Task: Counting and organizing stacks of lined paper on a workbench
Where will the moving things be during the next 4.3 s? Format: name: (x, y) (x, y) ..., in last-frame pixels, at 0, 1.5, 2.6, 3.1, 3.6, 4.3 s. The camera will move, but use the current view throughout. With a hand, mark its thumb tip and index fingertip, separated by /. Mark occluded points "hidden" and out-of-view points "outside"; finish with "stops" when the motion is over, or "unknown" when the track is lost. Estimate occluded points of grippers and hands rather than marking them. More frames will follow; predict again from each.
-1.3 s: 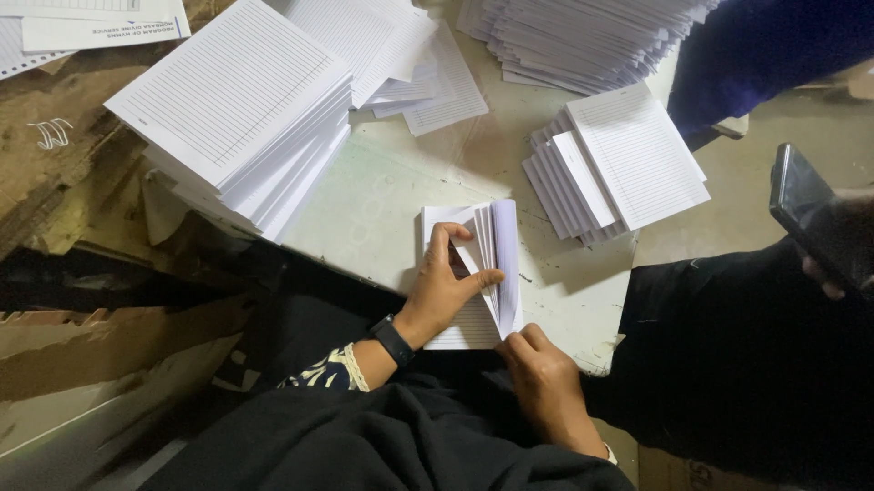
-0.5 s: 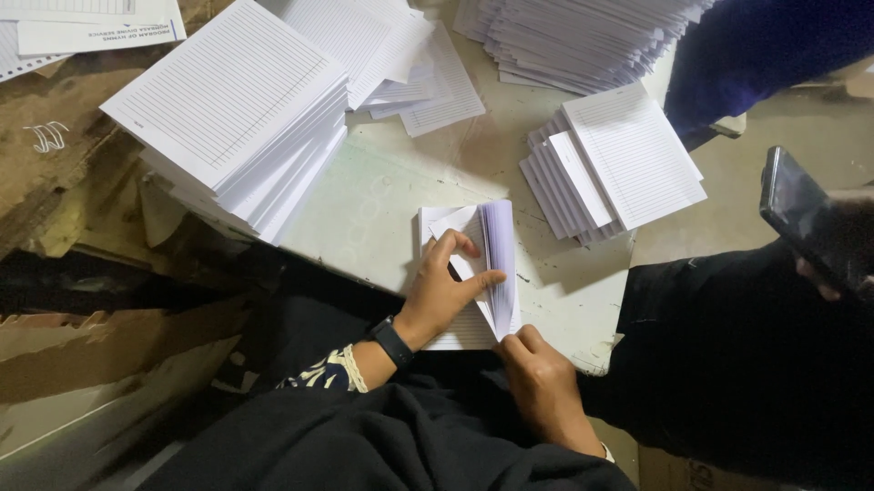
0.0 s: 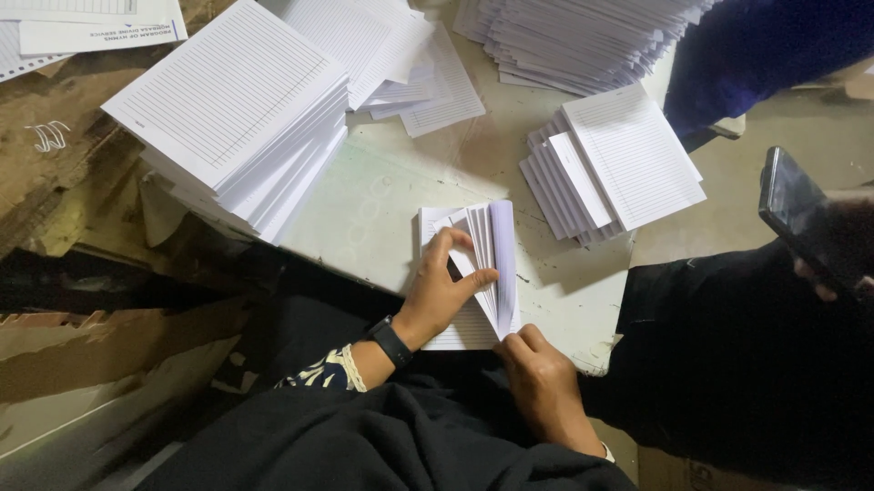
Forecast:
left hand: (495, 271)/(470, 249) (498, 268)/(477, 250) (475, 266)/(472, 226) (499, 271)/(477, 252) stops

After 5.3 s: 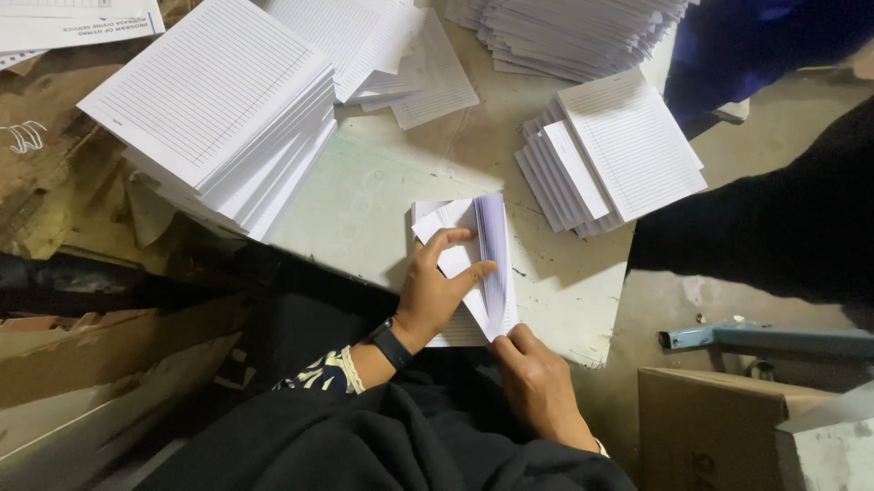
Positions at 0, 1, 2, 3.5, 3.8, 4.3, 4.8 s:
left hand: (492, 266)/(472, 238) (463, 258)/(473, 227) (487, 265)/(464, 235) (482, 263)/(460, 231) (481, 263)/(461, 232) (473, 260)/(455, 222) (484, 264)/(464, 227)
right hand: (513, 351)/(500, 350) (502, 340)/(520, 345) (502, 348)/(500, 354) (504, 352)/(501, 362) stops

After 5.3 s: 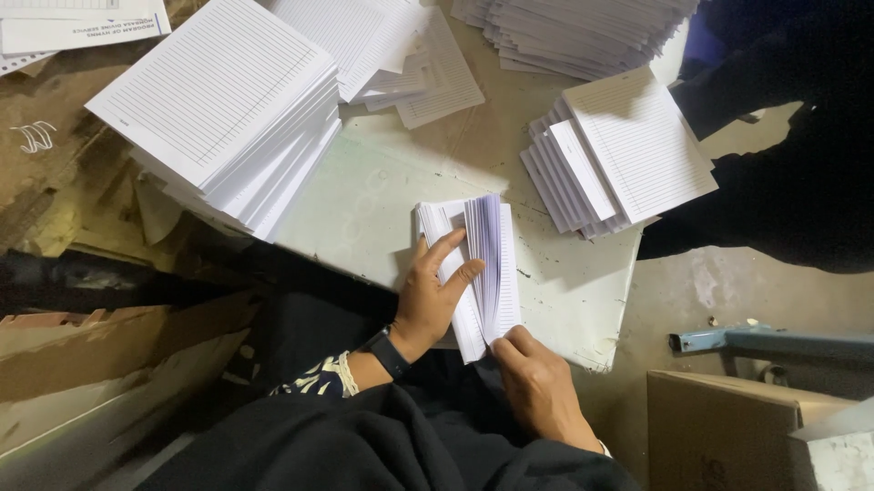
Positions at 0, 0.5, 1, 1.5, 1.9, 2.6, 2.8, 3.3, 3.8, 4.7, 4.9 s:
left hand: (480, 262)/(464, 230) (465, 259)/(461, 209) (482, 263)/(466, 226) (480, 261)/(464, 230) (466, 258)/(474, 227) (493, 271)/(470, 236) (492, 272)/(469, 235) (482, 266)/(462, 227) (491, 271)/(468, 229) (470, 263)/(468, 214) (491, 269)/(470, 226)

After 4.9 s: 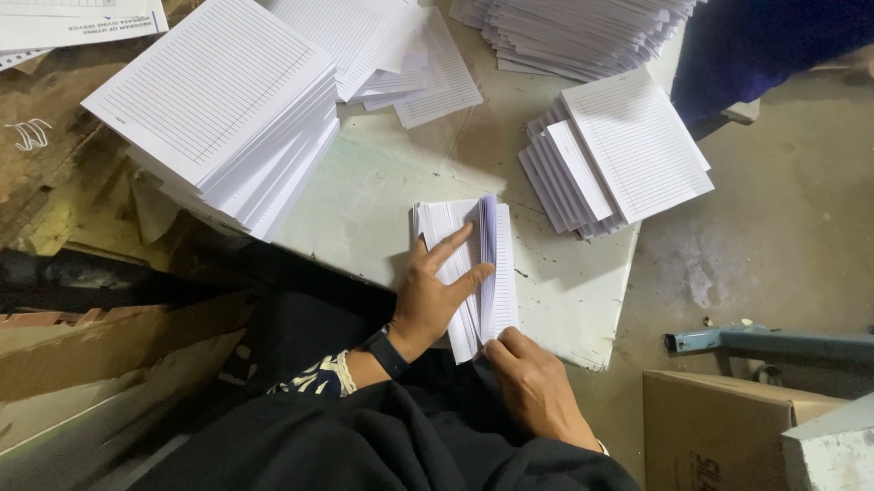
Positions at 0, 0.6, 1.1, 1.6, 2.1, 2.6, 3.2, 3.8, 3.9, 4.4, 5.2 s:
left hand: (489, 269)/(469, 226) (486, 270)/(468, 226) (487, 270)/(470, 228) (479, 265)/(469, 228) (486, 270)/(468, 229) (473, 263)/(459, 209) (485, 270)/(470, 230) (471, 261)/(459, 209) (469, 261)/(471, 223) (481, 265)/(469, 228) (470, 265)/(461, 213)

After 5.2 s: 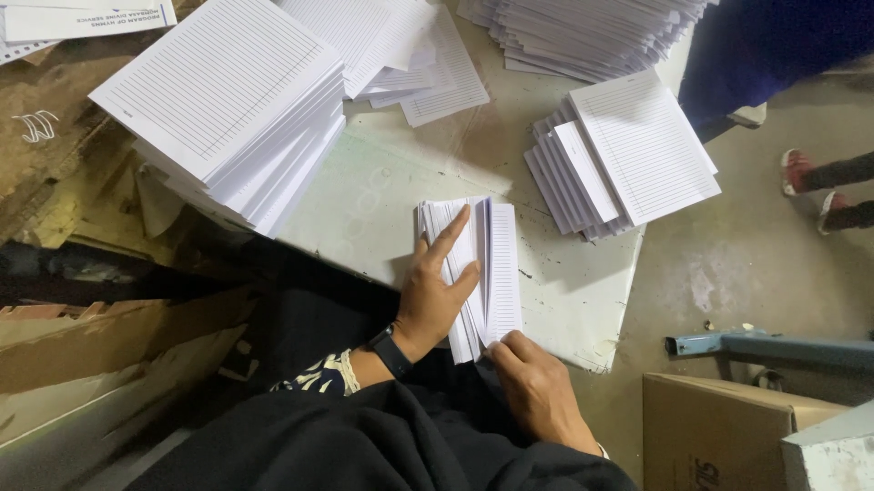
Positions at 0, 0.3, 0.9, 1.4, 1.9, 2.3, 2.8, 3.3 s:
left hand: (475, 264)/(467, 211) (475, 262)/(477, 227) (490, 268)/(475, 228) (489, 266)/(474, 226) stops

